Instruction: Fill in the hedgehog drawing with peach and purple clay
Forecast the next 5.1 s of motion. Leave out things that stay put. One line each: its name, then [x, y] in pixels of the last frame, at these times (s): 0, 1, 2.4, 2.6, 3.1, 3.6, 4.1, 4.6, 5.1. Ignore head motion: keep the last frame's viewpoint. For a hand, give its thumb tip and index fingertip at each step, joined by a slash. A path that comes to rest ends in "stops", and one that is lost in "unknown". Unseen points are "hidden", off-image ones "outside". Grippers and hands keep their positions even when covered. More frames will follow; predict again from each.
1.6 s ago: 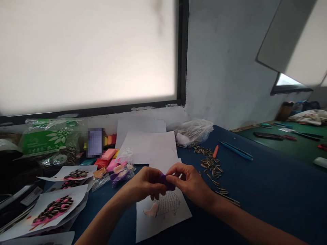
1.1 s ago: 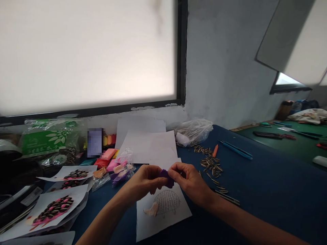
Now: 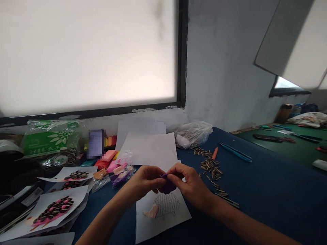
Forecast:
purple clay piece: [167, 184] [167, 181] [165, 179] [165, 184] [166, 181] [165, 181] [166, 171] [168, 173] [166, 175]
paper with hedgehog drawing: [161, 208] [161, 208] [161, 208] [161, 208] [161, 208] [161, 208] [161, 208] [159, 199] [158, 218]
left hand: [170, 181]/[169, 182] [171, 180]/[168, 180] [168, 170]/[167, 173] [170, 176]/[168, 177] [168, 172]/[165, 176] [168, 172]/[165, 177] [156, 168]/[159, 168] [151, 186]/[157, 183] [157, 189]/[159, 184]
right hand: [167, 174]/[166, 181] [168, 171]/[163, 172] [166, 176]/[165, 179] [165, 176]/[163, 179] [168, 171]/[163, 175] [168, 170]/[166, 177] [167, 170]/[167, 175] [170, 170]/[173, 179] [167, 172]/[166, 180]

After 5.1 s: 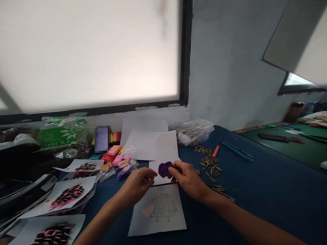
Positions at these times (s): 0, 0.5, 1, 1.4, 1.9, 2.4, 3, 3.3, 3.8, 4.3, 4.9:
purple clay piece: [166, 169] [161, 174] [156, 177] [155, 175] [158, 178] [158, 177] [158, 177] [157, 174] [162, 186] [162, 188] [162, 191]
paper with hedgehog drawing: [158, 208] [158, 208] [156, 209] [154, 211] [154, 211] [154, 211] [157, 217] [161, 211] stops
small blank white paper: [161, 174] [161, 174] [161, 174] [162, 167] [162, 174] [161, 166] stops
left hand: [157, 182]/[159, 178] [163, 171]/[163, 172] [160, 175]/[158, 175] [159, 172]/[156, 172] [162, 176]/[159, 175] [161, 176]/[160, 175] [163, 175]/[160, 175] [160, 169]/[158, 172] [167, 175]/[165, 183] [168, 181]/[165, 187] [169, 181]/[167, 184]
right hand: [167, 167]/[166, 174] [168, 166]/[167, 180] [172, 183]/[167, 186] [171, 167]/[166, 162] [161, 164]/[161, 158] [170, 172]/[167, 172] [171, 191]/[174, 193] [173, 185]/[173, 188] [166, 180]/[163, 182] [164, 186]/[157, 181] [164, 182]/[162, 186]

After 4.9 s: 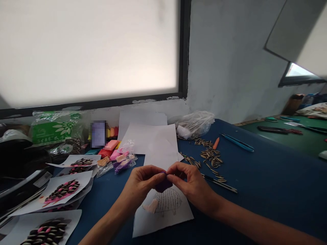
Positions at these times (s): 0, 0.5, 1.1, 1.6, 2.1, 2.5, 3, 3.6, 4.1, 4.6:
purple clay piece: [163, 183] [162, 184] [163, 176] [165, 179] [166, 179] [164, 179] [166, 182] [169, 181] [169, 183] [165, 174]
left hand: [170, 173]/[167, 176] [170, 173]/[167, 180] [173, 177]/[170, 181] [172, 177]/[168, 179] [168, 175]/[166, 178] [166, 169]/[163, 181] [171, 189]/[171, 186] [175, 189]/[173, 186] [174, 180]/[174, 187] [170, 177]/[169, 174]
right hand: [164, 174]/[163, 178] [163, 178]/[163, 181] [167, 175]/[159, 174] [168, 174]/[167, 182] [166, 175]/[167, 181] [162, 182]/[166, 182] [163, 175]/[165, 180] [166, 170]/[165, 175] [166, 174]/[162, 179] [163, 182]/[166, 172]

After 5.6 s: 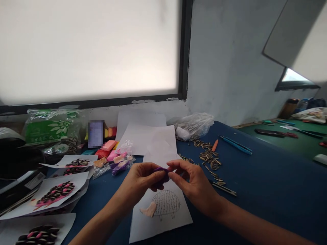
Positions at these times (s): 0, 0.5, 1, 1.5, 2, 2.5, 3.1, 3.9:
purple clay piece: [161, 175] [162, 173] [162, 176] [163, 182] [161, 182] [162, 178] [165, 176] [167, 178]
left hand: [170, 171]/[169, 176] [172, 169]/[169, 171] [170, 172]/[169, 176] [173, 175]/[169, 183] [171, 168]/[167, 180] [174, 181]/[169, 180] [175, 178]/[171, 177] [176, 187]/[170, 182]
right hand: [168, 172]/[163, 167] [169, 171]/[164, 173] [169, 172]/[162, 174] [169, 176]/[157, 177] [166, 176]/[166, 182] [167, 174]/[165, 179] [172, 170]/[166, 177] [168, 170]/[169, 179]

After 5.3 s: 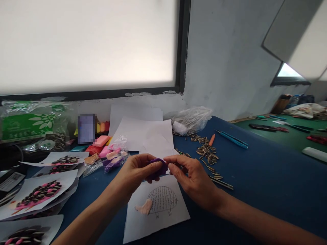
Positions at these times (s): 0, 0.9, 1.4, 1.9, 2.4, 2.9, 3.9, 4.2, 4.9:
purple clay piece: [159, 167] [162, 175] [161, 171] [162, 172] [161, 172] [161, 172] [164, 176] stops
left hand: [167, 162]/[164, 168] [171, 174]/[171, 173] [170, 164]/[168, 170] [171, 163]/[170, 171] [172, 164]/[172, 169] [168, 158]/[170, 167] [171, 164]/[169, 173] [169, 168]/[172, 168] [169, 171]/[169, 171]
right hand: [168, 163]/[159, 163] [164, 166]/[163, 171] [164, 170]/[157, 161] [167, 167]/[157, 156] [166, 167]/[153, 160] [166, 167]/[159, 153] [164, 166]/[162, 171] [164, 166]/[163, 171] [166, 168]/[158, 167]

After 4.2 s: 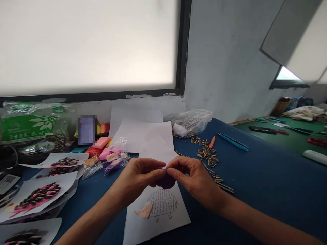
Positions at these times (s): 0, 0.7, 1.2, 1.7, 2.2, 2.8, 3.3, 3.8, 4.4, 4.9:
purple clay piece: [166, 178] [165, 177] [165, 181] [163, 177] [162, 173] [163, 177] [168, 180] [167, 176] [166, 180] [166, 178]
left hand: [170, 171]/[172, 171] [169, 174]/[169, 174] [171, 175]/[170, 176] [169, 171]/[167, 175] [168, 166]/[165, 168] [169, 164]/[170, 182] [173, 177]/[172, 181] [172, 170]/[170, 170] [171, 170]/[172, 176] [169, 165]/[168, 176]
right hand: [164, 169]/[163, 174] [166, 171]/[158, 170] [166, 169]/[164, 177] [170, 167]/[156, 166] [170, 165]/[161, 158] [166, 168]/[165, 174] [167, 165]/[161, 168] [168, 169]/[161, 167] [168, 171]/[155, 166] [167, 167]/[167, 175]

